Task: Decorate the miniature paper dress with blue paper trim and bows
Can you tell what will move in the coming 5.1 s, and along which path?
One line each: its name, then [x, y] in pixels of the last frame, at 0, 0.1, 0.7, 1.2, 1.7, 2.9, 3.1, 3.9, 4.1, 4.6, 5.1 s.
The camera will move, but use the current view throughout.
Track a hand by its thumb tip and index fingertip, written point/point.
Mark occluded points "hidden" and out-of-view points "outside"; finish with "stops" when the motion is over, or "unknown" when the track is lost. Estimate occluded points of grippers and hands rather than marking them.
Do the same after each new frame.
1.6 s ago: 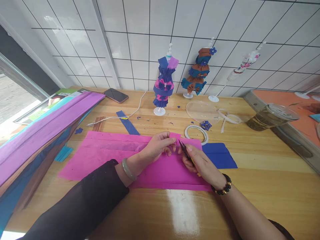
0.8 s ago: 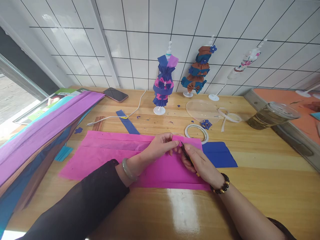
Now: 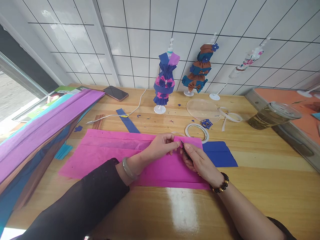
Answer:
right hand: [184, 144]/[182, 154] [184, 144]/[182, 154] [185, 145]/[185, 156] [185, 143]/[186, 155] [185, 143]/[184, 154] [185, 142]/[187, 156] [185, 142]/[188, 156] [185, 142]/[188, 157] [184, 142]/[189, 157] [184, 142]/[186, 156] [185, 142]/[186, 155]

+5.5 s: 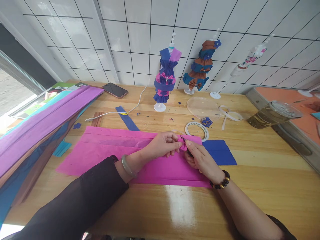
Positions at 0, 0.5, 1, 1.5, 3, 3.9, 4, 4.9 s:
right hand: [185, 141]/[184, 152] [186, 142]/[187, 156] [186, 142]/[190, 156] stops

